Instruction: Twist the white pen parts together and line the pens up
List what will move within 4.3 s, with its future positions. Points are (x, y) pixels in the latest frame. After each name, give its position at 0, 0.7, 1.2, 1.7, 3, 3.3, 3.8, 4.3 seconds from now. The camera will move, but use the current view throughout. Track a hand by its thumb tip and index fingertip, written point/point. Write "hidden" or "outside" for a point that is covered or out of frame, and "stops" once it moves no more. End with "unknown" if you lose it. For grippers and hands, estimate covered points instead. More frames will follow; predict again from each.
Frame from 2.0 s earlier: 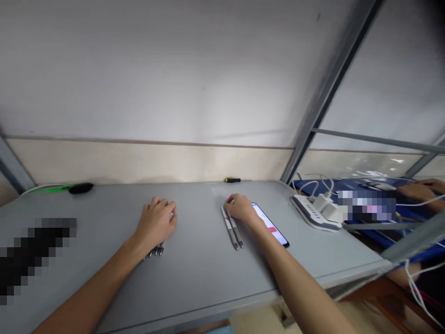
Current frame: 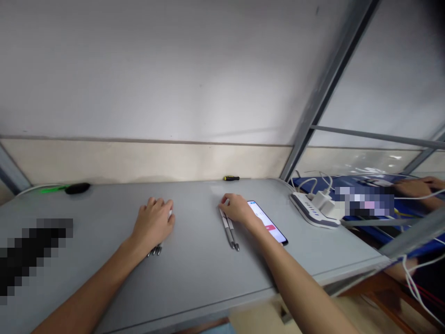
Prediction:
white pen with grey grip: (160, 249) (168, 228) (181, 223) (190, 205) stops
left hand: (171, 213)/(171, 213) (176, 218)/(169, 223) (188, 211)/(186, 220) (184, 206)/(186, 211) (179, 203)/(177, 212) (182, 206)/(183, 208) (181, 206)/(181, 213) (182, 205)/(180, 216)
right hand: (221, 205)/(222, 205) (210, 203)/(207, 204) (201, 213)/(194, 196) (204, 202)/(209, 214) (205, 200)/(205, 211) (204, 201)/(203, 200) (204, 204)/(204, 204) (204, 203)/(202, 206)

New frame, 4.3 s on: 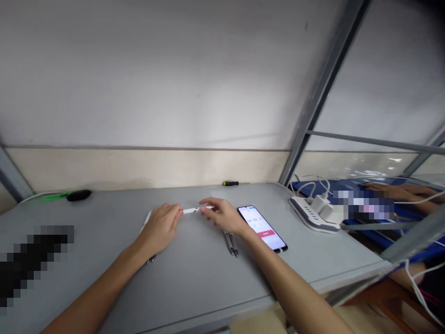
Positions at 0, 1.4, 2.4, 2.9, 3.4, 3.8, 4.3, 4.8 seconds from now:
left hand: (182, 212)/(179, 222) (173, 207)/(181, 207) (184, 214)/(187, 216) (182, 211)/(183, 216) (183, 212)/(184, 217) (183, 213)/(185, 219) (182, 212)/(184, 219) (175, 215)/(180, 221)
right hand: (203, 209)/(202, 212) (212, 202)/(208, 201) (204, 205)/(206, 220) (206, 206)/(206, 213) (205, 209)/(207, 213) (206, 206)/(207, 216) (204, 211)/(205, 216) (202, 211)/(204, 220)

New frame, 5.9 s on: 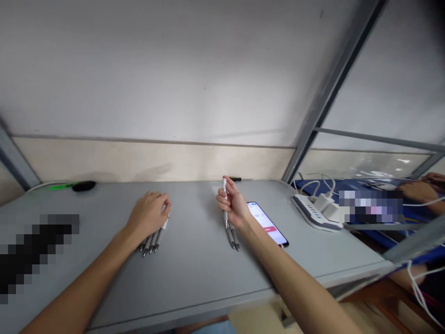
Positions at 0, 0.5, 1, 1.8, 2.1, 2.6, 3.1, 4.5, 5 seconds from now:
white pen with grey grip: (225, 202) (227, 202) hidden (225, 228) (225, 228) (229, 226) (231, 234) stops
white pen with grey grip: (161, 235) (161, 235) (163, 235) (165, 239) (165, 239) (165, 239) (165, 239) (180, 228) (192, 205)
left hand: (170, 205)/(168, 209) (170, 209)/(167, 209) (171, 211)/(169, 208) (176, 214)/(175, 210) (176, 214)/(174, 211) (173, 212)/(171, 208) (173, 213)/(170, 209) (186, 220)/(189, 218) (186, 206)/(188, 206)
right hand: (225, 184)/(224, 177) (224, 184)/(223, 177) (218, 190)/(213, 185) (213, 213)/(218, 205) (217, 213)/(220, 206) (219, 211)/(221, 204) (226, 210)/(222, 208) (196, 218)/(190, 203) (205, 198)/(205, 210)

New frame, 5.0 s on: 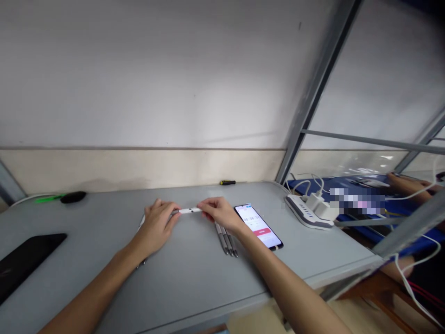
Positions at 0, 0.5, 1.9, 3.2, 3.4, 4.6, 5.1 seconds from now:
left hand: (180, 213)/(182, 212) (173, 213)/(176, 220) (177, 213)/(178, 217) (181, 216)/(184, 218) (181, 217)/(184, 218) (174, 211)/(181, 210) (181, 215)/(182, 219)
right hand: (199, 204)/(199, 215) (199, 203)/(203, 221) (200, 206)/(200, 211) (200, 210)/(199, 215) (200, 213)/(198, 217) (209, 205)/(205, 202) (199, 213)/(194, 208)

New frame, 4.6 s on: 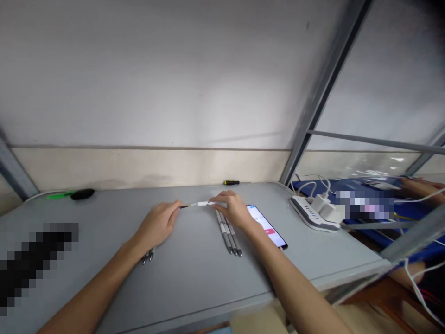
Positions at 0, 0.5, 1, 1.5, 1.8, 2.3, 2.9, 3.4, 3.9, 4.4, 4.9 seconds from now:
white pen with grey grip: (195, 204) (192, 211) (192, 212) (191, 211) (192, 211) (191, 211) (191, 212) (190, 212) (190, 213) (226, 208) (226, 206)
left hand: (179, 210)/(186, 209) (185, 214)/(186, 218) (185, 214)/(187, 215) (183, 213)/(186, 214) (184, 213)/(186, 216) (184, 214)/(187, 216) (184, 214)/(187, 217) (182, 214)/(182, 221) (173, 218)/(178, 225) (173, 209)/(173, 212) (164, 212)/(163, 211)
right hand: (213, 205)/(209, 202) (203, 212)/(198, 207) (205, 206)/(204, 217) (207, 204)/(207, 213) (208, 204)/(207, 213) (205, 213)/(204, 214) (205, 213)/(205, 214) (205, 210)/(206, 217) (203, 213)/(202, 216) (223, 188)/(220, 187) (224, 187)/(223, 182)

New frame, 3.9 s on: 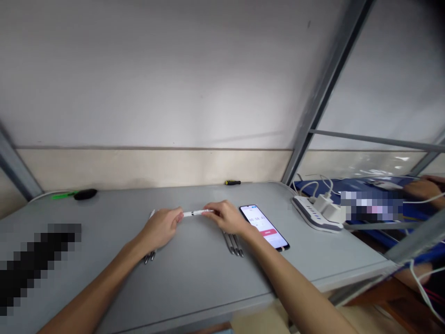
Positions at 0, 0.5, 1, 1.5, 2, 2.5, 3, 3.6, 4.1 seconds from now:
white pen with grey grip: (191, 213) (227, 208) (227, 206) (227, 209) (220, 211) (218, 221) (221, 234) stops
left hand: (174, 218)/(179, 225) (174, 209)/(174, 212) (165, 212)/(164, 211) (166, 213)/(165, 212) (167, 214)/(166, 213) (168, 212)/(167, 212) (168, 213)/(168, 214) (167, 215)/(165, 214) (165, 215)/(163, 214)
right hand: (204, 213)/(203, 216) (224, 188)/(220, 187) (225, 187)/(224, 182) (223, 187)/(222, 185) (218, 193)/(213, 190) (214, 203)/(211, 196) (213, 217)/(212, 212) (221, 210)/(219, 206) (225, 211)/(222, 210)

